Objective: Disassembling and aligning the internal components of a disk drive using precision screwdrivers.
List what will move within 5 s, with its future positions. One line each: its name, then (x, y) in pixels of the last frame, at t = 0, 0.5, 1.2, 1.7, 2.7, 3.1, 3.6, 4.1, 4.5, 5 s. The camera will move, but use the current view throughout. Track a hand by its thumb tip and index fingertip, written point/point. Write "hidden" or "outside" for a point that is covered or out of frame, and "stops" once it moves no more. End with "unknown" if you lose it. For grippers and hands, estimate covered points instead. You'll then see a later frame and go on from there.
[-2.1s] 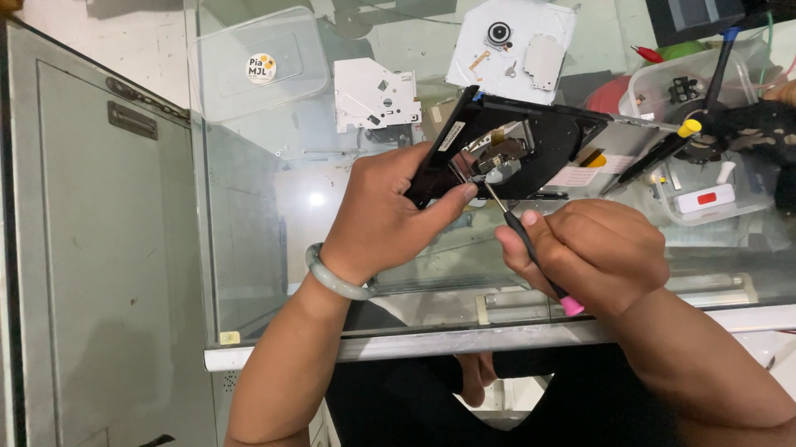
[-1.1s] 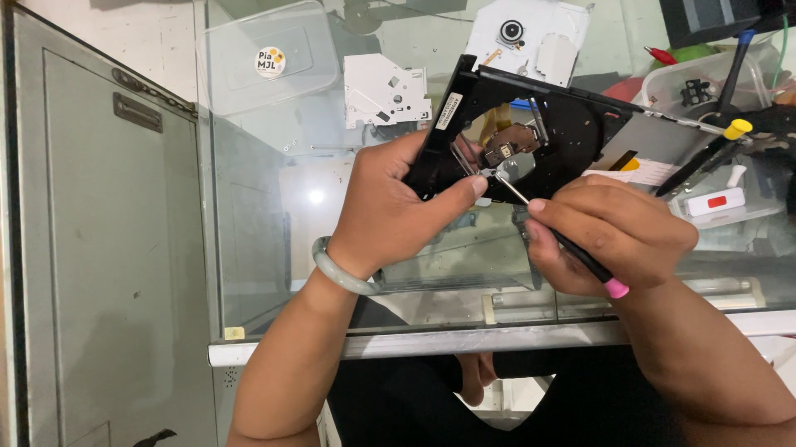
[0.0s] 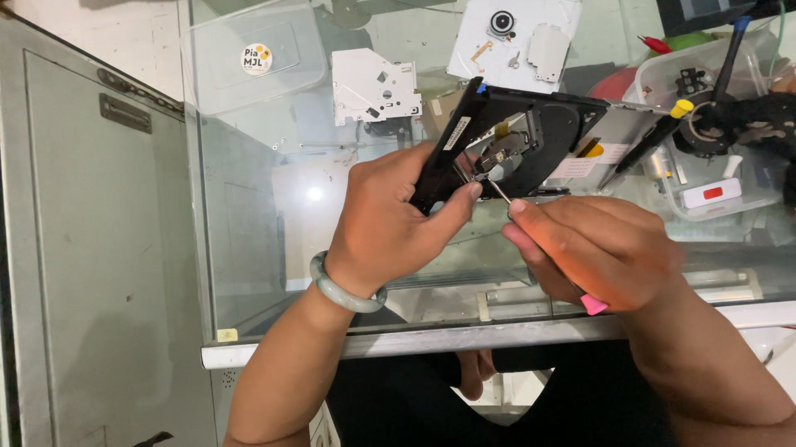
black and silver optical disk drive: (566, 147) (561, 145) (556, 127) (552, 139) (581, 168) (599, 168) (602, 168) (602, 166) (600, 166) (609, 168)
black precision screwdriver with pink cap: (545, 246) (546, 240) (532, 193) (609, 191) (529, 229) (531, 240) (527, 241) (526, 242) (528, 243) (537, 248)
left hand: (471, 183)/(468, 173) (470, 181)/(462, 172) (463, 167)/(458, 157) (466, 160)/(470, 142) (475, 180)/(474, 164) (487, 184)/(484, 168) (490, 185)/(484, 171) (490, 184)/(484, 170) (491, 186)/(485, 174) (498, 200)/(503, 189)
right hand: (512, 230)/(518, 213) (511, 224)/(520, 198) (545, 204)/(518, 200) (593, 194)/(594, 174) (514, 228)/(516, 213) (523, 227)/(528, 223) (521, 228)/(519, 226) (526, 232)/(518, 227) (522, 233)/(520, 228) (530, 244)/(533, 242)

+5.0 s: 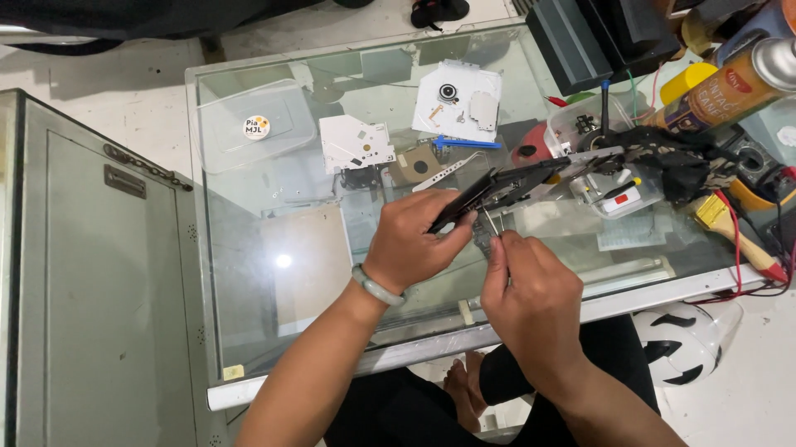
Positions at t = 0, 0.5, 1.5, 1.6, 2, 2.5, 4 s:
black and silver optical disk drive: (541, 178) (539, 176) (530, 177) (520, 178) (515, 117) (504, 128) (497, 98)
black precision screwdriver with pink cap: (502, 246) (506, 246) (511, 246) (504, 242) (679, 90) (641, 73) (616, 100)
left hand: (467, 212)/(470, 203) (468, 211)/(471, 201) (475, 207)/(472, 201) (468, 202)/(461, 196) (430, 171)/(423, 156) (398, 161)/(411, 151) (378, 145)/(345, 103)
right hand: (497, 243)/(499, 242) (501, 238)/(497, 242) (510, 225)/(493, 241) (504, 219)/(484, 234) (695, 85)/(672, 92) (629, 71)/(619, 77) (596, 84)/(598, 67)

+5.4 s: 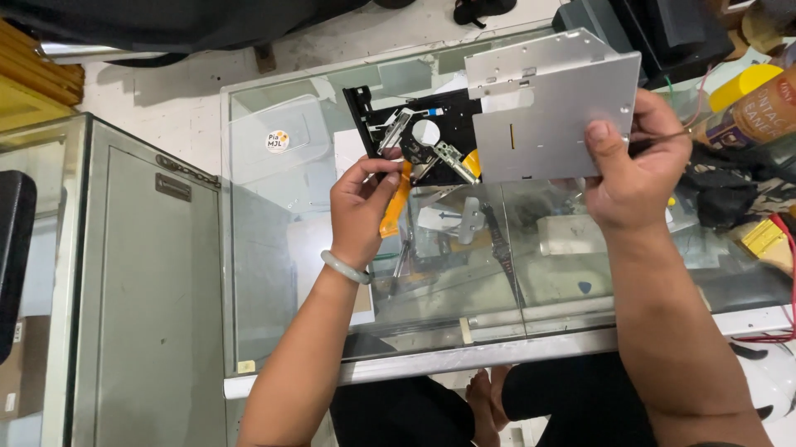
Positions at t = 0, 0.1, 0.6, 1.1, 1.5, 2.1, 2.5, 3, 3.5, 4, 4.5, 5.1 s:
black and silver optical disk drive: (479, 127) (483, 122) (466, 122) (475, 115) (486, 122) (500, 128) (500, 128) (497, 123) (499, 186) (492, 181) (489, 179) (482, 192)
black precision screwdriver with pink cap: (647, 139) (633, 126) hidden hidden hidden hidden hidden hidden (593, 129) (611, 122) (607, 125) (584, 137)
left hand: (397, 176)/(399, 169) (392, 175)/(392, 170) (371, 169)/(368, 151) (393, 179)/(382, 159) (392, 179)/(382, 159) (399, 185)/(392, 165) (396, 185)/(389, 167) (390, 184)/(383, 169) (389, 197)/(353, 229) (371, 182)/(344, 172) (344, 161)/(433, 191) (358, 195)/(378, 138)
right hand: (598, 124)/(604, 99) (592, 105)/(598, 89) (562, 113)/(582, 87) (490, 159)/(500, 132) (477, 173)/(473, 139) (491, 159)/(497, 138) (498, 163)/(514, 128) (585, 120)/(585, 101) (566, 126)/(541, 110) (588, 119)/(569, 90) (578, 116)/(568, 92) (550, 139)/(535, 103)

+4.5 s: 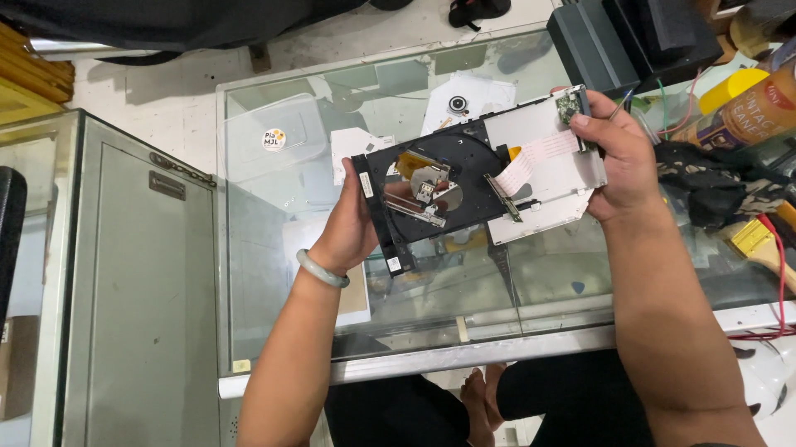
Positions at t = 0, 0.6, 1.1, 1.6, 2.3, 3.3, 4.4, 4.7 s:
black and silver optical disk drive: (488, 180) (481, 193) (482, 174) (461, 170) (468, 192) (473, 150) (476, 156) (484, 153)
black precision screwdriver with pink cap: (603, 127) (581, 139) (584, 135) (585, 138) hidden hidden (607, 113) (618, 105)
left hand: (344, 161)/(431, 192) (358, 195)/(378, 138) (382, 199)/(397, 188) (335, 197)/(342, 181) (377, 198)/(360, 185) (357, 158)/(355, 186) (346, 161)/(356, 164) (357, 164)/(365, 163)
right hand: (575, 118)/(566, 95) (548, 141)/(532, 105) (557, 139)/(535, 116) (550, 139)/(529, 121) (523, 160)/(508, 151) (586, 114)/(578, 94) (591, 117)/(571, 96) (603, 113)/(585, 85)

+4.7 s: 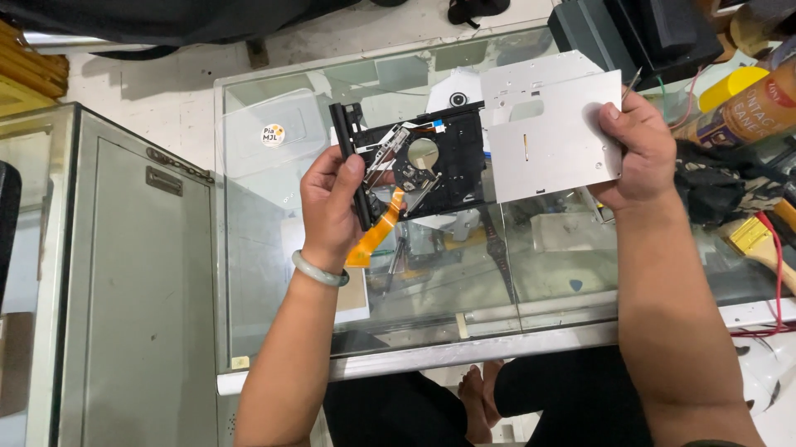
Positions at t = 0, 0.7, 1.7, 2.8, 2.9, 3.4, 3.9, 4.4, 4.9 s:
black and silver optical disk drive: (485, 149) (477, 156) (463, 136) (467, 155) (468, 155) (477, 156) (482, 160) (478, 164) (490, 165)
black precision screwdriver with pink cap: (619, 102) (578, 133) (597, 148) (633, 142) (636, 142) (655, 139) (656, 150) hidden hidden
left hand: (358, 159)/(365, 157) (351, 147)/(360, 136) (339, 143)/(358, 157) (335, 143)/(354, 171) (335, 142)/(354, 171) (330, 156)/(350, 174) (344, 187)/(356, 180) (366, 226)/(360, 198) (372, 237)/(367, 200)
right hand: (605, 109)/(586, 81) (568, 116)/(551, 86) (591, 96)/(584, 118) (632, 117)/(633, 163) (635, 117)/(626, 159) (652, 127)/(644, 161) (638, 134)/(648, 172) (597, 124)/(565, 134) (589, 123)/(585, 103)

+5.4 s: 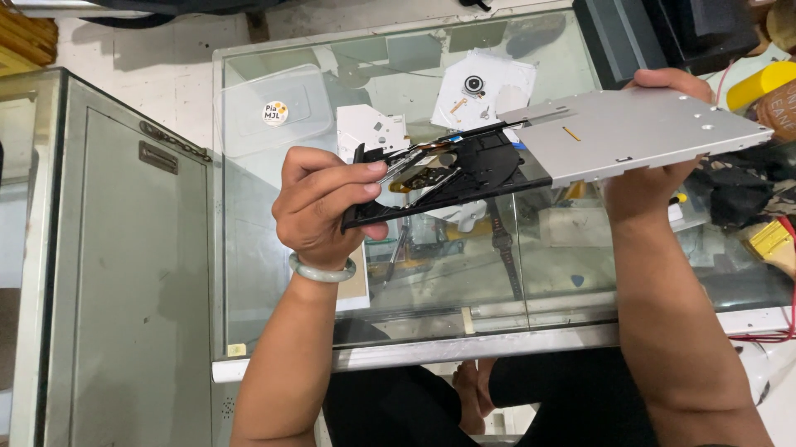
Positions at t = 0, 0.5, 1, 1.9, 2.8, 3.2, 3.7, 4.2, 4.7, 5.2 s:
black and silver optical disk drive: (527, 153) (518, 156) (529, 151) (491, 113) (511, 119) (504, 132) (515, 137) (524, 134) (522, 139) (516, 142)
black precision screwdriver with pink cap: hidden hidden hidden (640, 128) (697, 119) (685, 125) (689, 118) (700, 116) (703, 116) (703, 122)
left hand: (378, 230)/(376, 188) (383, 230)/(378, 191) (385, 230)/(380, 190) (382, 153)/(370, 134) (386, 150)/(342, 93) (423, 171)/(355, 93) (405, 186)/(359, 98) (397, 191)/(392, 137) (401, 176)/(394, 125) (427, 169)/(393, 127)
right hand: (640, 112)/(647, 83) (648, 114)/(632, 82) (653, 111)/(646, 77) (628, 77)/(615, 111) (669, 101)/(692, 65) (660, 107)/(685, 68) (666, 99)/(688, 62) (676, 99)/(699, 61) (678, 100)/(695, 61) (679, 100)/(697, 71)

